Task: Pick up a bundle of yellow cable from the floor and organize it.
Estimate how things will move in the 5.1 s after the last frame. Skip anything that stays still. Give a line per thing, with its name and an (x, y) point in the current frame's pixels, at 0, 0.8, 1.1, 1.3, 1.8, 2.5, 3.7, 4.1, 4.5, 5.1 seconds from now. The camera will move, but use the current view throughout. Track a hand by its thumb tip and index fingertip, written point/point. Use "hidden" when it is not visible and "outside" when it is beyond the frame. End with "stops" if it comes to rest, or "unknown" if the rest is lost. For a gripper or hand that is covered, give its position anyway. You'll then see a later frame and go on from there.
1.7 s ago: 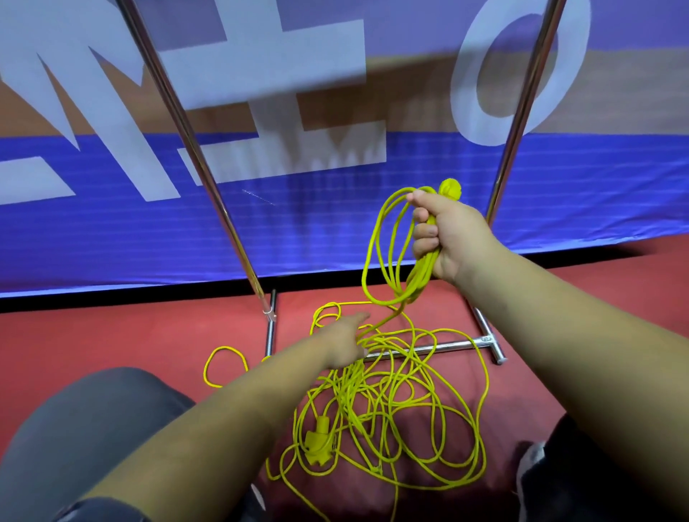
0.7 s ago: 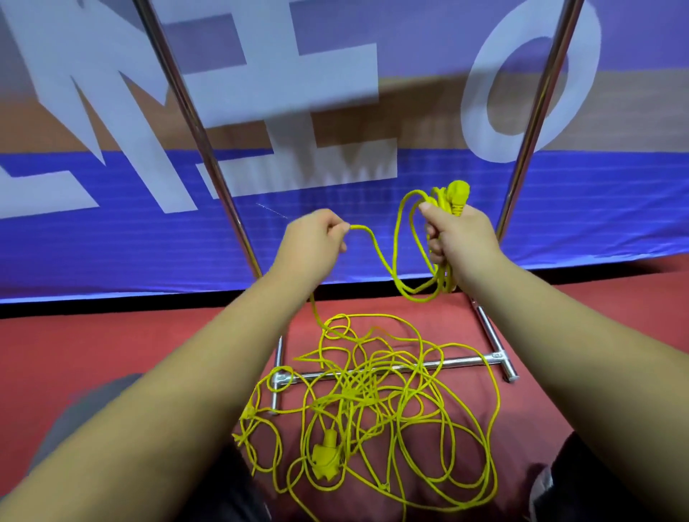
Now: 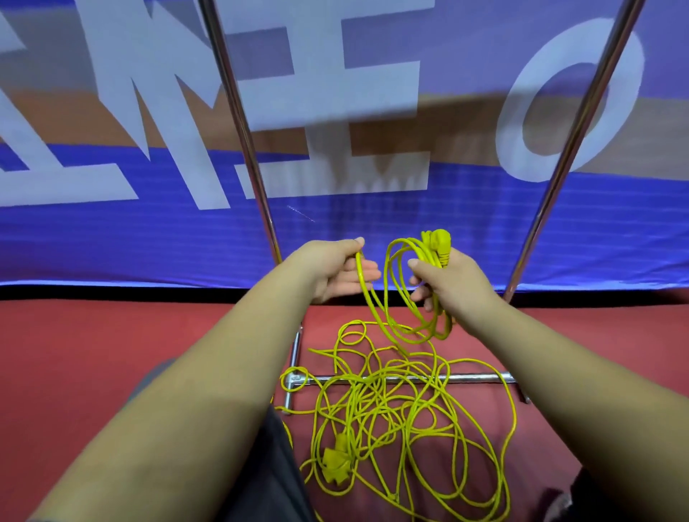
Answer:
yellow extension cable: (425, 326) (422, 354) (427, 356) (432, 351) (440, 295) (474, 293) (429, 331) (404, 346) (397, 352) (426, 320)
left hand: (368, 244)/(367, 261) (366, 268)/(378, 264) (380, 284)/(373, 273) (385, 271)/(362, 271) (424, 366)/(433, 346) (370, 287)/(369, 292) (364, 261)/(364, 266) (361, 264)/(366, 258) (364, 253)/(364, 256) (387, 379)/(407, 353)
right hand: (410, 261)/(418, 268) (390, 270)/(401, 287) (389, 279)/(403, 292) (402, 270)/(420, 279) (457, 196)/(467, 208) (473, 196)/(491, 213) (401, 271)/(415, 279) (382, 309)/(379, 308) (374, 290)/(370, 302) (424, 233)/(426, 238)

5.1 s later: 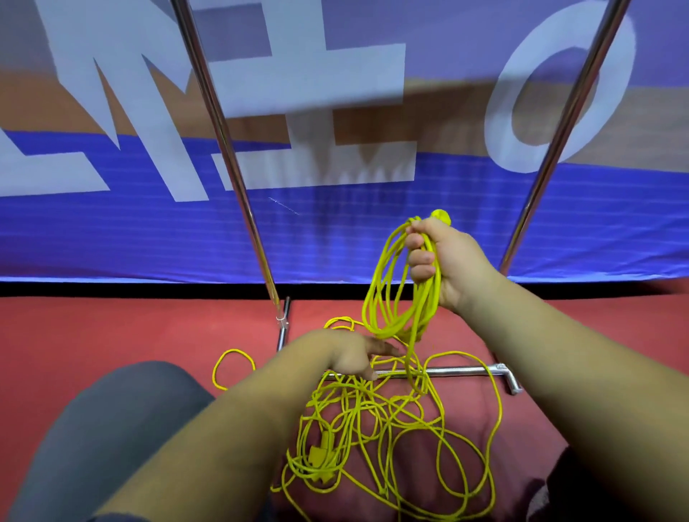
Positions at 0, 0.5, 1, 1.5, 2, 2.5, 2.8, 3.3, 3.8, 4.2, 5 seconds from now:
yellow extension cable: (411, 317) (431, 298) (433, 299) (444, 308) (434, 321) (425, 323) (429, 324) (426, 326) (412, 328) (396, 341) (400, 356)
left hand: (372, 378)/(394, 350) (414, 399)/(431, 372) (393, 412)/(403, 410) (357, 322)/(348, 331) (355, 285)/(342, 292) (339, 286)/(348, 293) (336, 304)/(335, 321) (336, 309)/(336, 309) (345, 276)/(344, 289) (351, 255)/(353, 265) (331, 292)/(335, 308)
right hand: (410, 227)/(411, 232) (438, 197)/(435, 205) (444, 200)/(440, 207) (444, 209)/(441, 215) (412, 238)/(410, 248) (403, 253)/(402, 259) (413, 245)/(409, 248) (406, 243)/(406, 260) (382, 273)/(402, 286) (372, 297)/(379, 305) (378, 261)/(387, 274)

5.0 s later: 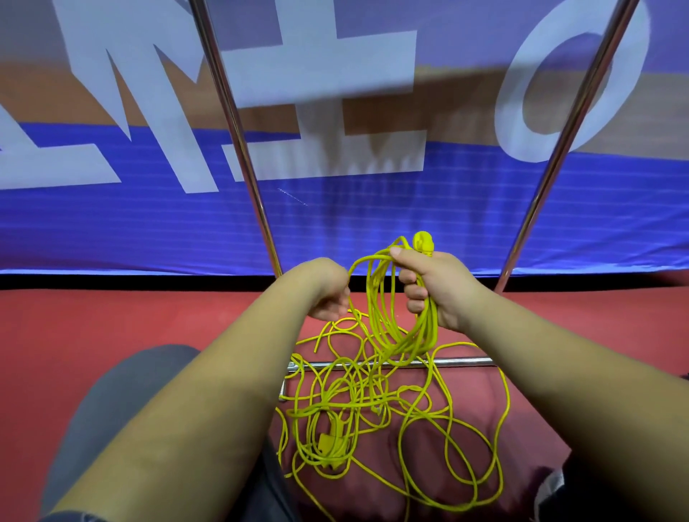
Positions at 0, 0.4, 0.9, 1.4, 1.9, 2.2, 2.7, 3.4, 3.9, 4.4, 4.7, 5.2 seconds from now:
yellow extension cable: (411, 342) (415, 328) (432, 325) (441, 329) (439, 345) (437, 367) (442, 358) (432, 356) (438, 361) (416, 370) (417, 368) (414, 365)
left hand: (342, 280)/(346, 296) (370, 380)/(377, 369) (361, 391)/(357, 387) (378, 356)/(350, 367) (347, 325)/(361, 320) (333, 306)/(330, 317) (343, 304)/(352, 305) (355, 252)/(360, 256) (357, 269)/(375, 268) (346, 277)/(366, 273) (349, 254)/(354, 259) (363, 282)/(368, 274)
right hand: (390, 248)/(399, 261) (405, 231)/(410, 241) (429, 232)/(430, 235) (416, 241)/(424, 254) (412, 271)/(407, 274) (405, 290)/(408, 297) (419, 282)/(425, 283) (402, 295)/(412, 298) (412, 297)/(422, 300) (392, 296)/(397, 309) (385, 276)/(394, 301) (384, 301)/(375, 303)

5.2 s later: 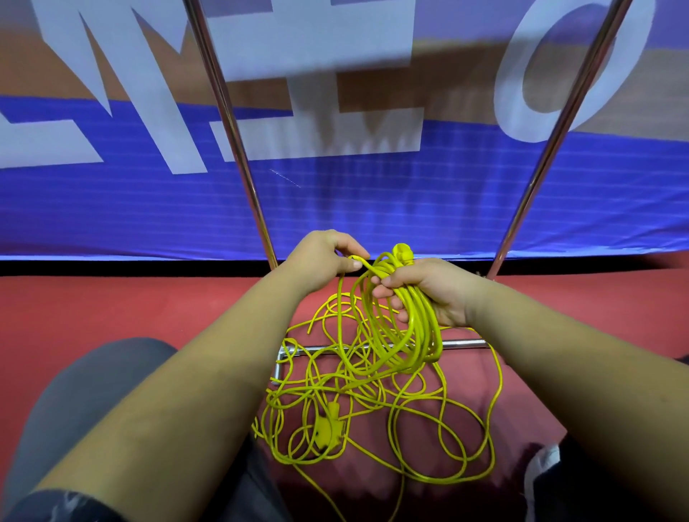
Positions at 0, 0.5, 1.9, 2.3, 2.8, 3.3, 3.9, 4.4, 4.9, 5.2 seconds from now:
yellow extension cable: (411, 347) (416, 331) (417, 348) (416, 351) (418, 341) (433, 334) (421, 315) (433, 313) (443, 324) (440, 325)
left hand: (359, 264)/(365, 256) (358, 271)/(361, 260) (372, 298)/(363, 298) (381, 298)/(377, 280) (376, 278)/(372, 277) (391, 260)/(394, 248) (380, 254)/(378, 237) (398, 282)/(384, 280) (397, 299)/(392, 312) (390, 298)/(393, 300)
right hand: (382, 283)/(372, 285) (394, 264)/(390, 268) (398, 248)/(402, 262) (385, 260)/(382, 272) (397, 249)/(403, 266) (400, 242)/(409, 256) (411, 246)/(415, 247) (417, 232)/(429, 234) (442, 232)/(447, 233) (443, 225)/(448, 236)

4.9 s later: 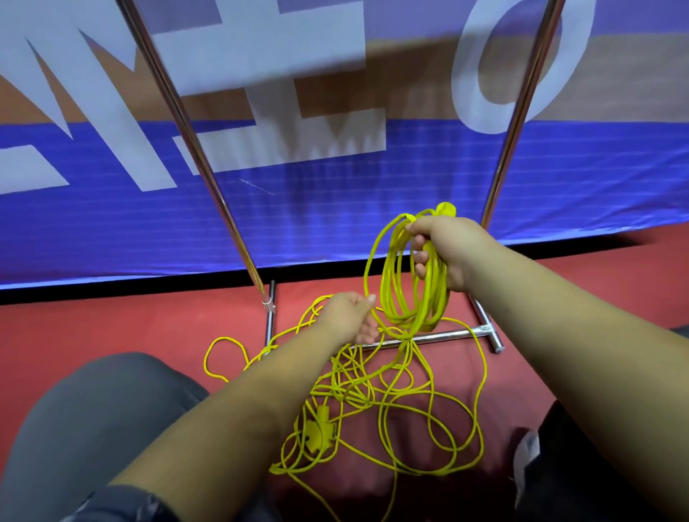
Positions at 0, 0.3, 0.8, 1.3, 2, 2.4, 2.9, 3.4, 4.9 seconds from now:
yellow extension cable: (416, 320) (413, 322) (418, 310) (440, 297) (397, 302) (390, 323) (392, 327) (396, 323) (419, 302)
left hand: (372, 299)/(369, 312) (366, 298)/(369, 300) (365, 390)/(387, 385) (339, 331)/(333, 346) (348, 250)/(351, 244) (358, 263)/(361, 258) (351, 275)/(348, 242) (345, 245)/(336, 251) (353, 240)/(352, 255)
right hand: (406, 231)/(410, 231) (406, 224)/(410, 234) (424, 210)/(432, 221) (415, 208)/(432, 218) (367, 226)/(370, 244) (366, 242)/(358, 255) (357, 250)/(363, 257) (363, 241)/(366, 247) (379, 248)/(394, 258)

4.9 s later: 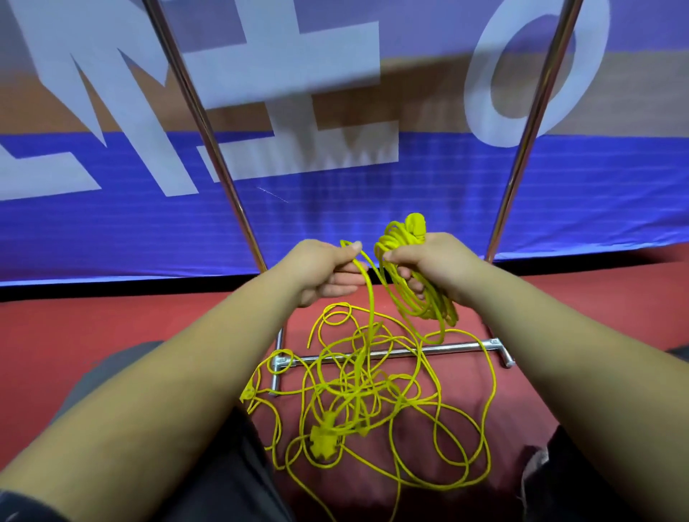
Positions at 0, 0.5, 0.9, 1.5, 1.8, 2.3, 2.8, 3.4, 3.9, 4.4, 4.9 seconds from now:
yellow extension cable: (424, 310) (409, 326) (398, 336) (406, 332) (412, 328) (414, 315) (419, 326) (402, 334) (406, 314) (410, 305) (406, 321)
left hand: (362, 247)/(360, 262) (372, 233)/(371, 253) (350, 230)/(350, 261) (392, 364)/(383, 343) (405, 355)/(390, 340) (387, 337)/(375, 325) (371, 271)/(369, 287) (383, 291)/(369, 269) (416, 325)/(387, 334) (407, 302)/(380, 320) (377, 321)/(373, 322)
right hand: (386, 256)/(400, 266) (379, 254)/(376, 265) (367, 250)/(372, 270) (386, 239)/(393, 257) (414, 229)/(409, 243) (417, 228)/(410, 232) (394, 249)/(395, 260) (384, 258)/(382, 265) (398, 242)/(397, 244) (401, 237)/(403, 240) (393, 237)/(396, 244)

